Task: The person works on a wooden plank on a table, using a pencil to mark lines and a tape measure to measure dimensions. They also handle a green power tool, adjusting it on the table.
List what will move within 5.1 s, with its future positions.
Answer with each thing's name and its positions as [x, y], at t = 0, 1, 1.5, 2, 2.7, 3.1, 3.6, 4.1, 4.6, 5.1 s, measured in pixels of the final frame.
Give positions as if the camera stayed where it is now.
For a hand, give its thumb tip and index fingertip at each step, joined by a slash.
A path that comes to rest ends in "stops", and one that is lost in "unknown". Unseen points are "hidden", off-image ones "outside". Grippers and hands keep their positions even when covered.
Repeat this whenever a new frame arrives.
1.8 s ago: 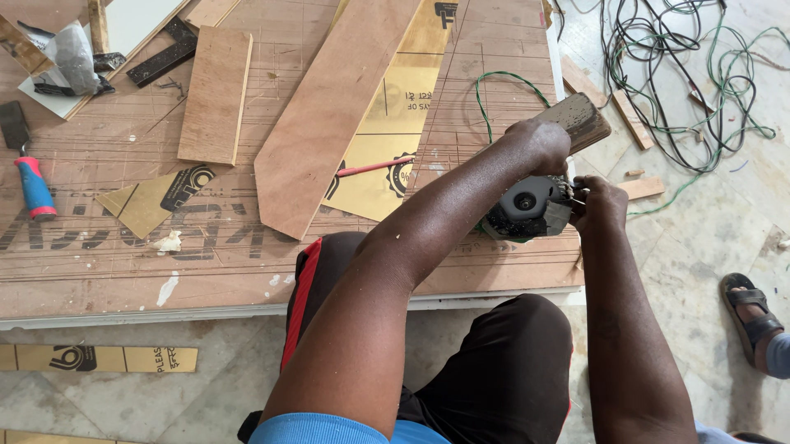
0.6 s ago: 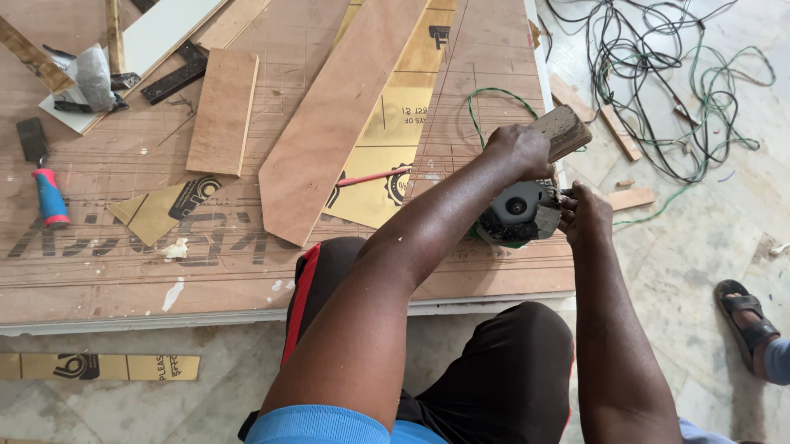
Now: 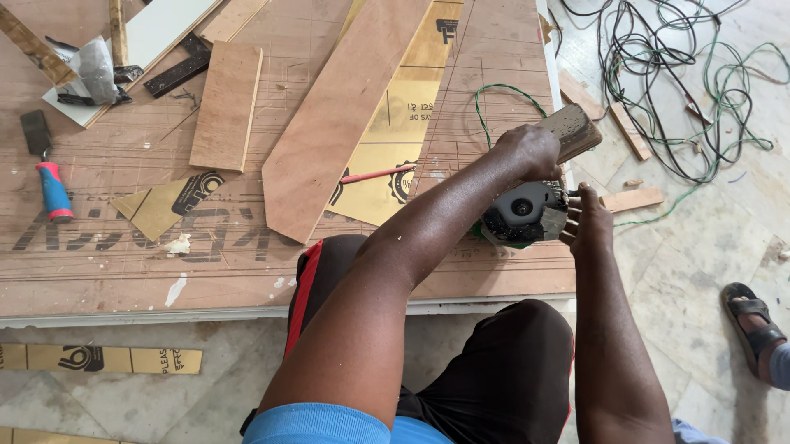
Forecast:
green circular saw with white base plate: [525, 191] [526, 193] [544, 180] [540, 171] [538, 170] [538, 170] [538, 172] [538, 174] [534, 183] [529, 188]
left hand: [558, 175]/[537, 163] [550, 184]/[530, 167] [523, 173]/[521, 168] [508, 184]/[519, 164] [512, 179]/[516, 164] [515, 177]/[515, 165] [511, 181]/[513, 159] [530, 200]/[520, 168] [537, 194]/[519, 183] [499, 178]/[490, 187]
right hand: [584, 185]/[568, 199] [586, 176]/[583, 176] [569, 162]/[584, 162] [565, 157]/[582, 156] [558, 163]/[583, 151] [559, 162]/[584, 150] [560, 164]/[584, 153] [557, 166]/[583, 145] [603, 165]/[589, 174] [582, 188]/[573, 190]

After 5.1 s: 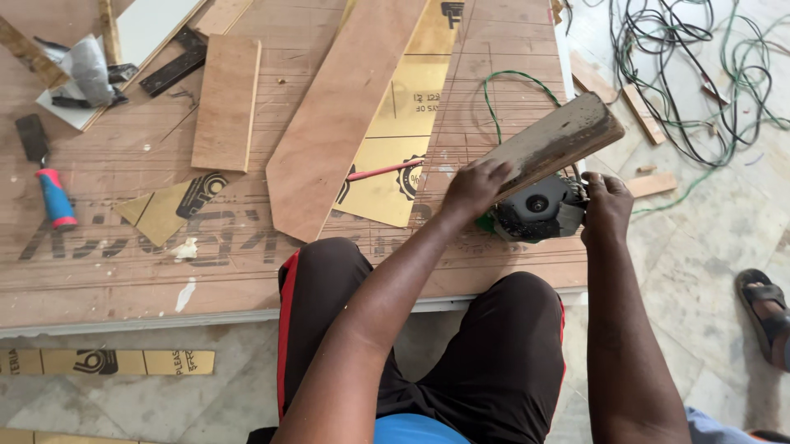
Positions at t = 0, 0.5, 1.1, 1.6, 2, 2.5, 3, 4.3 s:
green circular saw with white base plate: [541, 175] [538, 184] [550, 184] [548, 186] [545, 183] [533, 157] [540, 122] [524, 150]
long plywood plank with pointed end: [342, 109] [342, 109] [342, 109] [342, 109] [342, 109] [342, 109] [342, 109] [319, 79]
left hand: [510, 167]/[501, 175] [600, 152]/[572, 139] [599, 148]/[575, 150] [587, 139]/[577, 105] [588, 147]/[616, 97] [572, 108]/[580, 87] [537, 33]/[519, 21] [339, 136]/[318, 94]
right hand: [595, 174]/[586, 175] [600, 175]/[586, 185] [604, 176]/[588, 189] [601, 163]/[587, 187] [601, 169]/[581, 183] [522, 222]/[522, 212] [570, 178]/[553, 177] [517, 225]/[506, 208]

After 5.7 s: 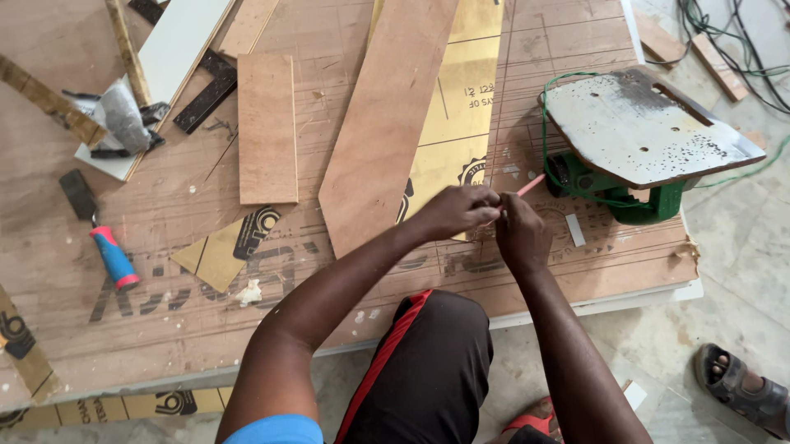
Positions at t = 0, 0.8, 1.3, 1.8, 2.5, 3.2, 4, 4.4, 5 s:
pink pencil: [518, 194] [469, 203] [474, 210] [469, 212] [474, 187] [466, 49] outside outside outside
long plywood plank with pointed end: [388, 109] [387, 64] [358, 88] [325, 119] [333, 78] [352, 65] [367, 21] [372, 2] [372, 2]
large gold printed acrylic sheet: [459, 105] [454, 78] [444, 89] [423, 84] [417, 47] [431, 94] [447, 65] [457, 100] [457, 100]
short rectangular plywood piece: [268, 128] [261, 141] [258, 142] [254, 153] stops
left hand: [494, 215]/[493, 206] [398, 147]/[356, 97] [379, 176]/[328, 130] [362, 194]/[345, 166] [276, 195]/[226, 180] [365, 125]/[355, 89] [378, 95]/[369, 62] outside outside
right hand: [497, 207]/[502, 197] [440, 226]/[456, 199] [443, 229]/[460, 203] [449, 226]/[463, 199] [467, 200]/[471, 194] [437, 104]/[453, 74] [468, 9]/outside outside [487, 12]/outside

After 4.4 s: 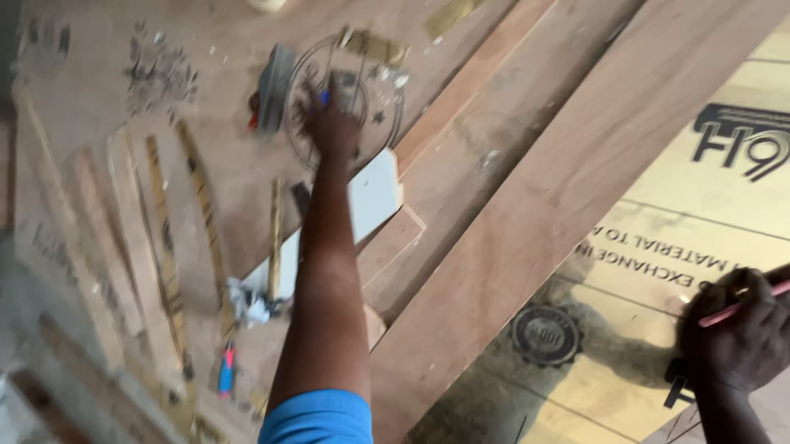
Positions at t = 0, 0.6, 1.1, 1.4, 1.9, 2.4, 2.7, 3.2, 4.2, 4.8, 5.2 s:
pink pencil: [744, 305] [724, 384] [717, 377] [721, 387] outside outside outside outside outside outside outside
blue tape measure: [326, 97] [759, 215] outside outside outside outside outside outside hidden outside outside
left hand: [350, 116]/[329, 75] [765, 236]/[784, 181] outside outside outside outside outside outside outside outside outside
right hand: [708, 302]/[732, 293] [676, 371]/[712, 361] [672, 365]/[710, 356] [677, 375]/[715, 364] outside outside outside outside outside outside outside

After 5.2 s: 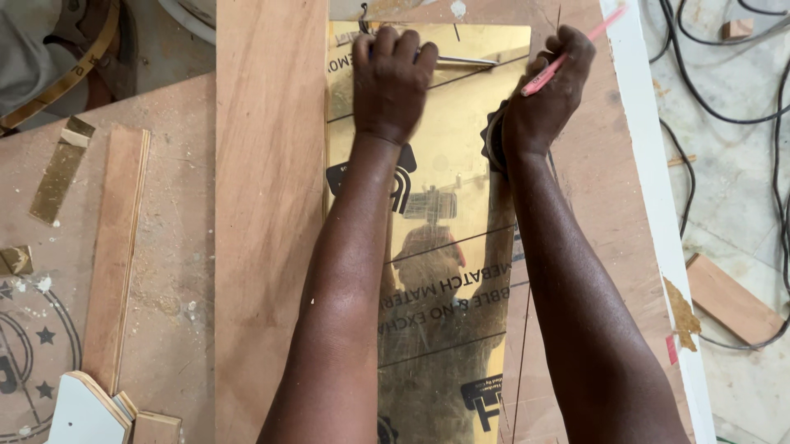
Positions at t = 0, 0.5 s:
left hand: [420, 54]/[421, 52] [451, 60]/[457, 61]

